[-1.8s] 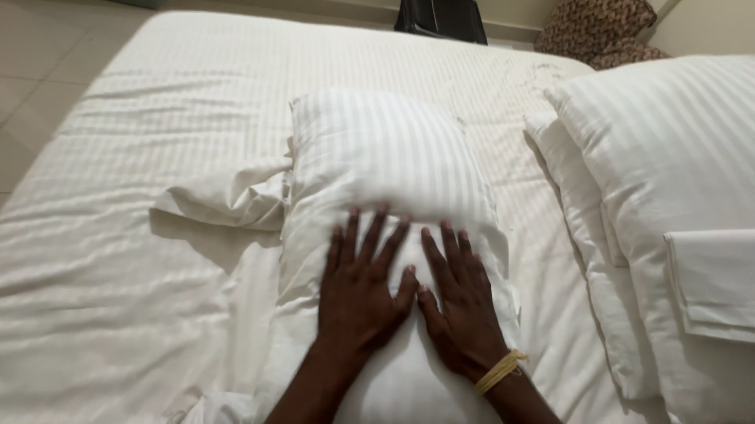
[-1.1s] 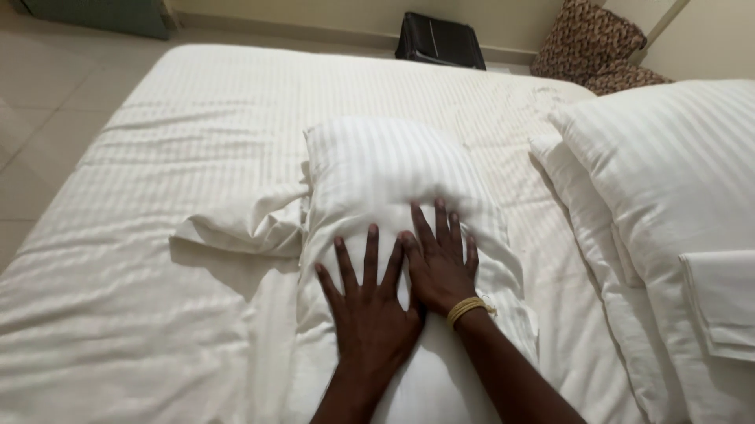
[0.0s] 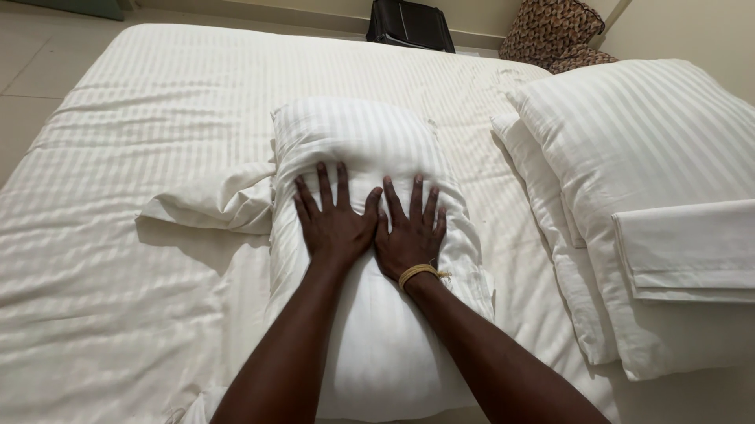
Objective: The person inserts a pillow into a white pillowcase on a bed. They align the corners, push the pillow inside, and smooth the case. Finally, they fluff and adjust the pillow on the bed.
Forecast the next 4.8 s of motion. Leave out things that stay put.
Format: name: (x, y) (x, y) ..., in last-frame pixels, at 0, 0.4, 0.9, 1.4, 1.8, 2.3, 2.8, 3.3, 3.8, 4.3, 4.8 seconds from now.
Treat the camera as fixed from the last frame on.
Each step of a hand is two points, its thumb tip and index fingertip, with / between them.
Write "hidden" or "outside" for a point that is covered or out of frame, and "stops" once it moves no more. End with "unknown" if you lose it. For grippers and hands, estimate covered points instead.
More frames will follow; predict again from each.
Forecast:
white striped pillow: (375, 241) (375, 241) (372, 237) (370, 236) (374, 226) (366, 227) (364, 214) (362, 218) (365, 222) (365, 224) (367, 247)
left hand: (379, 192)/(337, 159) (377, 172)/(325, 137) (381, 173)/(370, 137) (368, 139)/(345, 114) (360, 120)/(323, 99) (355, 172)/(318, 144) (342, 166)/(329, 147) (340, 169)/(336, 149) (344, 168)/(333, 144) (349, 172)/(326, 139) (350, 242)/(302, 208)
right hand: (379, 214)/(389, 178) (379, 213)/(388, 182) (376, 217)/(387, 182) (373, 221)/(385, 183) (377, 220)/(387, 185) (374, 216)/(380, 182) (366, 164)/(385, 134) (369, 155)/(395, 130) (370, 152)/(400, 126) (377, 147)/(408, 126) (385, 202)/(422, 160)

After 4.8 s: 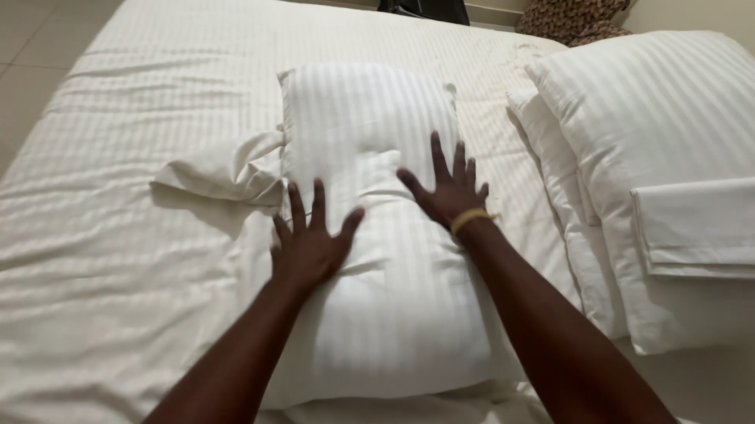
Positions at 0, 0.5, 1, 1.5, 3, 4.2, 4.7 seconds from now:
white striped pillow: (380, 221) (381, 240) (380, 243) (386, 267) (390, 241) (426, 206) (481, 199)
left hand: (365, 215)/(315, 180) (381, 329)/(299, 243) (383, 362)/(297, 267) (382, 350)/(307, 284) (365, 251)/(296, 245) (354, 224)/(400, 205) (411, 266)/(423, 263)
right hand: (400, 177)/(438, 136) (396, 330)/(434, 241) (408, 397)/(459, 288) (415, 419)/(469, 302) (405, 316)/(439, 236) (448, 219)/(452, 202) (582, 188)/(566, 185)

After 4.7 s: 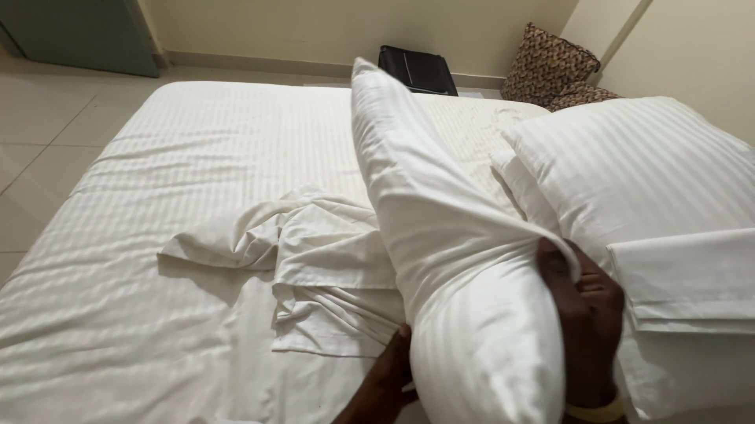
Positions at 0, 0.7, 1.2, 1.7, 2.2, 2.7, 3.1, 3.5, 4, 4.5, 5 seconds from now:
white striped pillow: (460, 259) (458, 246) (404, 227) (382, 278) (366, 284) (360, 279) (365, 283) (361, 287) (369, 283) (367, 280) (363, 272)
left hand: (400, 328)/(416, 322) (363, 323)/(370, 308) (343, 297)/(282, 256) (345, 296)/(284, 244) (389, 333)/(355, 274) (383, 334)/(368, 281) (382, 341)/(376, 287) (374, 335)/(348, 283) (332, 322)/(307, 269) (384, 332)/(369, 280) (380, 247)/(364, 209)
right hand: (545, 250)/(533, 247) (595, 284)/(595, 260) (530, 269)/(530, 244) (436, 292)/(459, 290) (395, 313)/(398, 270) (417, 301)/(437, 253) (390, 315)/(381, 272) (385, 316)/(386, 271) (417, 303)/(437, 258) (391, 311)/(395, 265) (385, 305)/(388, 264)

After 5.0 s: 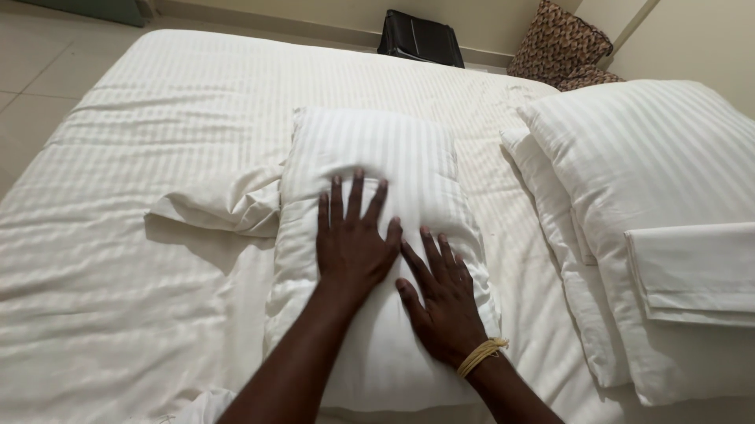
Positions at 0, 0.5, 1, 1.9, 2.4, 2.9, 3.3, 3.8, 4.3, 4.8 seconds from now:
left hand: (396, 221)/(380, 180) (378, 205)/(347, 163) (376, 201)/(352, 166) (370, 175)/(314, 164) (363, 175)/(312, 155) (397, 185)/(356, 144) (387, 186)/(354, 145) (375, 182)/(353, 154) (378, 185)/(350, 149) (385, 228)/(342, 184)
right hand: (400, 284)/(404, 240) (398, 280)/(398, 245) (388, 186)/(401, 158) (402, 183)/(437, 163) (412, 190)/(435, 161) (403, 194)/(417, 169) (407, 190)/(440, 168) (403, 191)/(411, 167) (400, 190)/(437, 166) (406, 227)/(426, 190)

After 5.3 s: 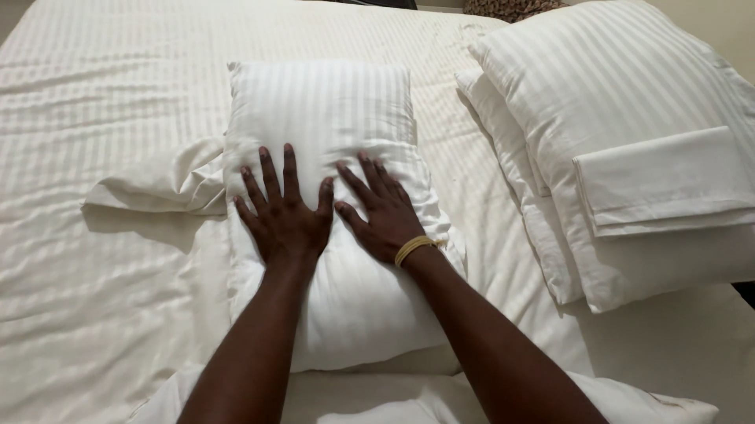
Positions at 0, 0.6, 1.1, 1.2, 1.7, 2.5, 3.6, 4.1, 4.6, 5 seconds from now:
white striped pillow: (336, 206) (327, 205) (339, 217) (343, 220) (353, 273) (339, 274) (346, 277) (350, 269) (346, 281) (351, 290)
left hand: (331, 182)/(284, 145) (314, 177)/(253, 154) (326, 206)/(256, 174) (334, 205)/(263, 168) (346, 238)/(255, 206) (346, 232)/(305, 188) (349, 236)/(303, 191) (320, 218)/(245, 190) (315, 224)/(241, 198) (313, 230)/(239, 206)
right hand: (338, 206)/(343, 162) (343, 173)/(386, 136) (365, 184)/(402, 150) (386, 181)/(404, 156) (429, 197)/(426, 189) (353, 227)/(359, 185) (354, 227)/(374, 181) (373, 214)/(412, 171) (371, 221)/(408, 176) (371, 223)/(408, 181)

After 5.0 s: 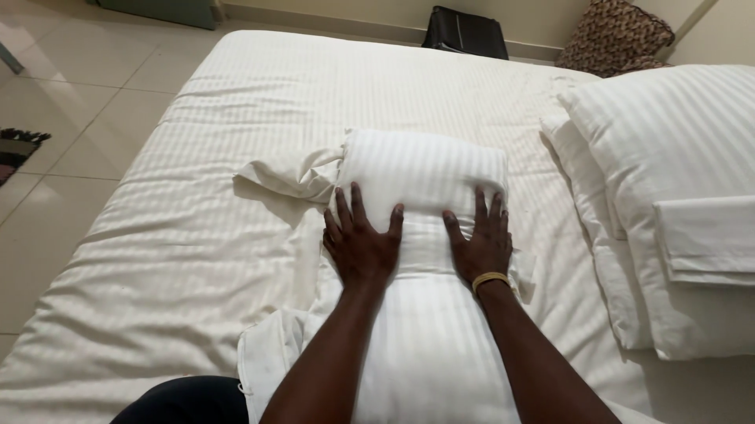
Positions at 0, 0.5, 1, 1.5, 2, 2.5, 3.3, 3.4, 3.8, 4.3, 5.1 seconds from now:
white striped pillow: (421, 265) (423, 267) (432, 283) (436, 292) (439, 295) (421, 294) (418, 289) (420, 292) (411, 288) (411, 288) (411, 246)
left hand: (402, 208)/(351, 183) (417, 223)/(395, 188) (427, 256)/(402, 212) (425, 286)/(369, 237) (431, 248)/(363, 233) (432, 216)/(392, 182) (424, 226)/(394, 198) (435, 234)/(419, 205) (431, 226)/(397, 197) (446, 227)/(418, 193) (374, 151)/(339, 162)
right hand: (445, 216)/(482, 187) (448, 218)/(483, 190) (441, 252)/(459, 213) (455, 279)/(506, 237) (464, 264)/(506, 235) (439, 230)/(458, 199) (443, 237)/(481, 208) (443, 241)/(462, 207) (436, 239)/(475, 207) (438, 235)/(447, 201) (431, 167)/(467, 149)

